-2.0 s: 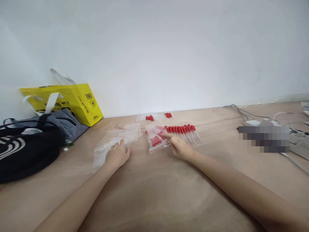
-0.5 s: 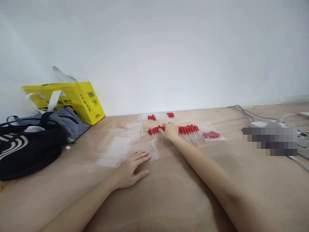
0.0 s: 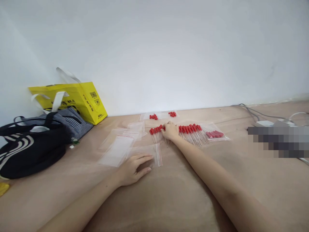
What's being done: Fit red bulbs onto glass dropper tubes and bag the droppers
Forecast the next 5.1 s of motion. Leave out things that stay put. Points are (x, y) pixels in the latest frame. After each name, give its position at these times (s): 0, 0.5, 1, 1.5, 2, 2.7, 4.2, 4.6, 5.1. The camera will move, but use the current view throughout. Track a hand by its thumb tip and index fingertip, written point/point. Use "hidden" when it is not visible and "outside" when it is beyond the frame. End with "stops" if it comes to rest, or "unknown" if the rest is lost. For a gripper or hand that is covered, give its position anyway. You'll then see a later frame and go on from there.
clear zip bag: (146, 156) (148, 158) (151, 159) (156, 158) (160, 157) (167, 158) stops
glass dropper with red bulb: hidden hidden (180, 144) (187, 148) (184, 151) (174, 159) (167, 163) stops
glass dropper with red bulb: hidden hidden hidden hidden hidden hidden (177, 133) (195, 147) (184, 153)
left hand: (150, 169)/(155, 157) (159, 170)/(164, 156) (164, 169)/(167, 154) unknown
right hand: (162, 129)/(163, 128) (160, 128)/(164, 130) (183, 131)/(187, 136) (190, 143)/(194, 146) (186, 151)/(187, 151) (186, 156)/(185, 153) (177, 121)/(178, 122) (202, 132)/(204, 135) (194, 142)/(195, 145)

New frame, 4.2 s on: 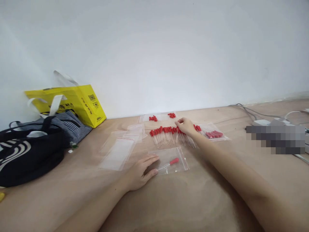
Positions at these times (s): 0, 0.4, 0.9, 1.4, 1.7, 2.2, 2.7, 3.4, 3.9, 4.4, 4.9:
glass dropper with red bulb: (169, 164) (169, 163) (168, 163) (167, 162) (167, 161) (165, 160) (163, 161) (163, 160) (163, 159) stops
glass dropper with red bulb: (177, 134) (196, 147) (185, 154) (177, 161) (169, 162) (167, 163) (165, 165) (166, 163) (165, 163) stops
glass dropper with red bulb: hidden hidden hidden hidden hidden hidden hidden (191, 145) (180, 155) (169, 163) (166, 163)
right hand: (177, 122)/(178, 123) (203, 132)/(204, 136) (195, 142)/(196, 145) (185, 158)/(185, 157) (177, 159)/(176, 161) (176, 131)/(175, 133) (159, 127)/(161, 127) (197, 131)/(198, 134) (189, 146)/(190, 147) (178, 161)/(179, 162) (178, 159)/(181, 162)

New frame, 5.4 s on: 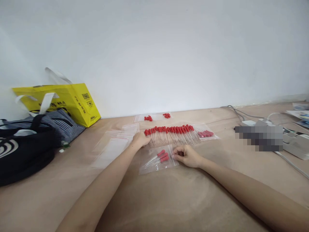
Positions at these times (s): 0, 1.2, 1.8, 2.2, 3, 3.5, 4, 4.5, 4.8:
glass dropper with red bulb: hidden (187, 145) (176, 156) (162, 162) (160, 163) stops
glass dropper with red bulb: hidden hidden hidden hidden hidden (153, 150) (182, 145) (178, 146) (168, 148)
left hand: (151, 138)/(147, 141) (150, 168)/(151, 155) (151, 169)/(152, 155) (152, 168)/(152, 155) (149, 140)/(145, 131) (145, 153)/(148, 149) (149, 164)/(152, 152) (149, 167)/(154, 156) (149, 168)/(153, 154)
right hand: (172, 157)/(174, 160) (195, 139)/(194, 140) (185, 154)/(183, 153) (171, 161)/(171, 164) (173, 161)/(174, 163) (173, 153)/(170, 146) (187, 140)/(188, 143) (184, 142)/(185, 144) (174, 148)/(173, 145)

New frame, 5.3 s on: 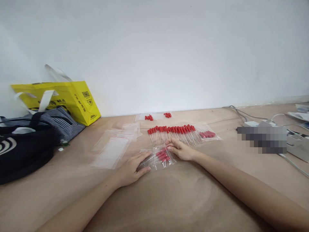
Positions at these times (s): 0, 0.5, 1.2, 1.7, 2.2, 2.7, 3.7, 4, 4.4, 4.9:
clear zip bag: (157, 158) (159, 158) (158, 159) (154, 159) (149, 156) (149, 152) (150, 150) stops
left hand: (150, 168)/(153, 153) (149, 168)/(152, 153) (149, 169)/(153, 154) (153, 172)/(152, 158) (147, 166)/(146, 167) (143, 162)/(142, 165) (140, 163)/(143, 162) (139, 163)/(143, 161) (140, 164)/(143, 163) (149, 161)/(152, 159)
right hand: (167, 149)/(167, 146) (167, 149)/(168, 147) (168, 150)/(166, 147) (167, 160)/(171, 159) (160, 161)/(161, 162) (159, 160)/(158, 161) (162, 158)/(163, 159) (161, 154)/(164, 156) (161, 156)/(163, 157) (159, 157)/(163, 159)

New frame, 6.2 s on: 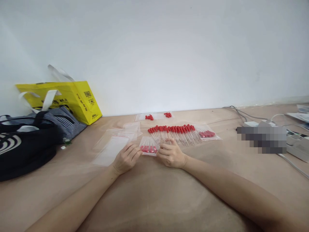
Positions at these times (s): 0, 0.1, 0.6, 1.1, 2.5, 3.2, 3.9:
clear zip bag: (149, 146) (149, 146) (150, 148) (158, 154) hidden (206, 132) (206, 132)
clear zip bag: (112, 150) (112, 150) (112, 150) (112, 150) (110, 150) (125, 146) (153, 158)
left hand: (141, 153)/(141, 154) (141, 153)/(140, 155) (139, 163)/(145, 161) (149, 163)/(154, 153) (139, 144)/(135, 137) (129, 155)/(135, 153) (161, 171)/(165, 155)
right hand: (159, 154)/(160, 157) (159, 154)/(160, 157) (162, 152)/(161, 156) (172, 150)/(170, 150) unknown

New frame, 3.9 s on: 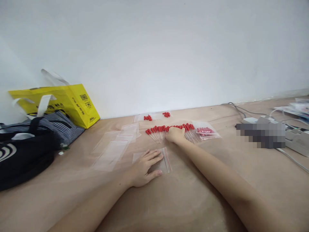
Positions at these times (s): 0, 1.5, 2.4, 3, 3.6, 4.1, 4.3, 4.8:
clear zip bag: (152, 161) (152, 162) (154, 161) (157, 161) (160, 162) stops
glass dropper with red bulb: hidden (172, 159) (164, 164) (158, 165) (161, 165) stops
left hand: (161, 173)/(165, 157) (162, 171)/(164, 153) (160, 171)/(163, 157) (153, 171)/(158, 160) (150, 174)/(157, 164) stops
right hand: (168, 135)/(170, 136) (175, 162)/(174, 160) (175, 163)/(174, 160) (169, 165)/(167, 161) (174, 162)/(173, 162) (171, 134)/(171, 132) (167, 133)/(168, 130) (167, 133)/(167, 130)

